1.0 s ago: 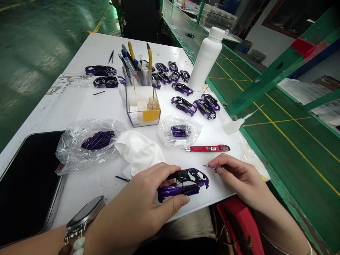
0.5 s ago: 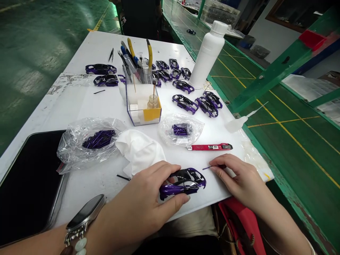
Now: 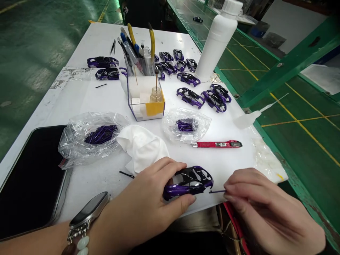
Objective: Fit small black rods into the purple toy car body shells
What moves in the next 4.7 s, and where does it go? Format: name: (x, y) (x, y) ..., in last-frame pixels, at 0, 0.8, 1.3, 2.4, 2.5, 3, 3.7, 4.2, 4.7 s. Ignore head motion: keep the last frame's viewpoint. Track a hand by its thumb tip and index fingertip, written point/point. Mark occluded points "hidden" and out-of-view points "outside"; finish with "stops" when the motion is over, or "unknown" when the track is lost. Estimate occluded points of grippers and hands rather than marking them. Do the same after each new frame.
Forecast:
purple and black toy car body shell: (188, 182) (188, 180) (187, 181) (190, 196) (183, 182) (179, 163) (176, 166) (185, 180) (186, 166)
small thin black-purple rod: (218, 191) (216, 198) (213, 196) (212, 187) (212, 186) (212, 186) (212, 186) (212, 186) (211, 181)
thin glue applicator needle with dark knob: (157, 81) (157, 81) (157, 81) (162, 76) (181, 97) (252, 180) (194, 48) (152, 84) (152, 84)
left hand: (192, 196)/(190, 169) (184, 195)/(177, 184) (186, 193)/(180, 198) (197, 222)/(171, 212) (192, 200)/(167, 198) (187, 173)/(162, 180) (173, 181)/(168, 180) (188, 191)/(174, 189) (189, 183)/(180, 179)
right hand: (231, 192)/(226, 192) (229, 202)/(224, 201) (224, 194)/(228, 194) (185, 52)/(174, 44) unknown

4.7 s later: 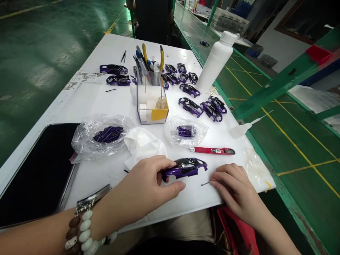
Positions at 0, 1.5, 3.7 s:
purple and black toy car body shell: (184, 168) (190, 165) (196, 174)
small thin black-purple rod: (206, 183) (193, 199) hidden
left hand: (186, 182)/(178, 179) (188, 196)/(187, 170) (186, 194)/(187, 178)
right hand: (214, 181)/(211, 181) (202, 202)/(196, 197) unknown

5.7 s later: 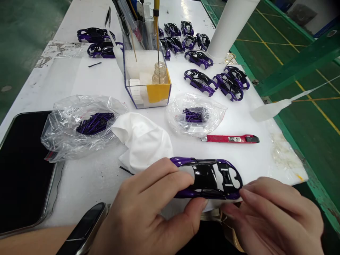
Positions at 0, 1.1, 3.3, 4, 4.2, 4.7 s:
purple and black toy car body shell: (206, 178) (214, 193) (250, 229) (210, 206) (208, 202) (205, 194)
left hand: (191, 191)/(199, 187) (204, 207)/(200, 200) unknown

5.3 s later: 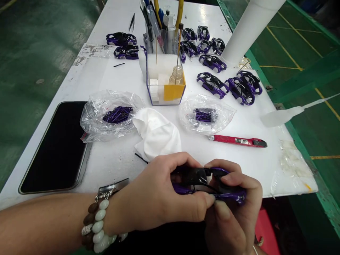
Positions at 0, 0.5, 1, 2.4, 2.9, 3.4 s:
purple and black toy car body shell: (207, 184) (208, 185) (208, 187) (220, 209) (220, 215) (215, 216)
left hand: (205, 209)/(207, 181) (206, 209)/(207, 183) (215, 209)/(207, 185) (207, 229)/(224, 199) (213, 222)/(218, 191) (210, 215)/(216, 187)
right hand: (215, 197)/(231, 184) (218, 199)/(230, 181) (220, 193)/(228, 183) (230, 209)/(241, 211) unknown

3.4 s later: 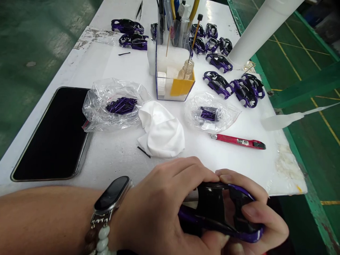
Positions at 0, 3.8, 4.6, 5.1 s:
purple and black toy car body shell: (220, 210) (205, 155) (204, 151) (205, 156)
thin glue applicator needle with dark knob: (194, 41) (225, 27) (193, 57) (193, 57)
left hand: (214, 209)/(222, 184) (212, 178)/(199, 153) (212, 172)/(201, 144) (218, 173)/(201, 148)
right hand: (240, 228)/(245, 211) outside (216, 165)/(228, 135) (213, 163)/(225, 148)

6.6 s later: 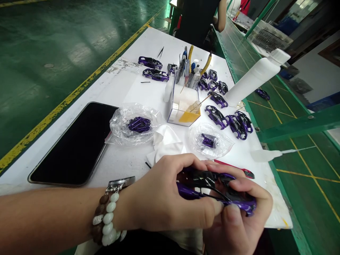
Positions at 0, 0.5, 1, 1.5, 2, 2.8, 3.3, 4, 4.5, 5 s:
purple and black toy car body shell: (215, 190) (220, 186) (218, 192) (214, 191) (214, 192) (204, 184) (208, 190) (208, 187) (210, 191) (212, 194)
left hand: (216, 207)/(212, 180) (236, 189)/(210, 191) (232, 191)/(209, 192) (223, 223)/(217, 182) (219, 212)/(211, 184) (215, 195)/(203, 177) (213, 204)/(209, 182) (216, 198)/(206, 184) (218, 201)/(206, 191) (222, 206)/(208, 192)
right hand: (228, 198)/(235, 186) (250, 199)/(235, 170) (258, 207)/(231, 178) (238, 224)/(226, 178) (235, 221)/(227, 176) (212, 200)/(215, 171) (211, 215)/(226, 178) (219, 200)/(223, 184) (224, 203)/(227, 190) (221, 202)/(229, 191)

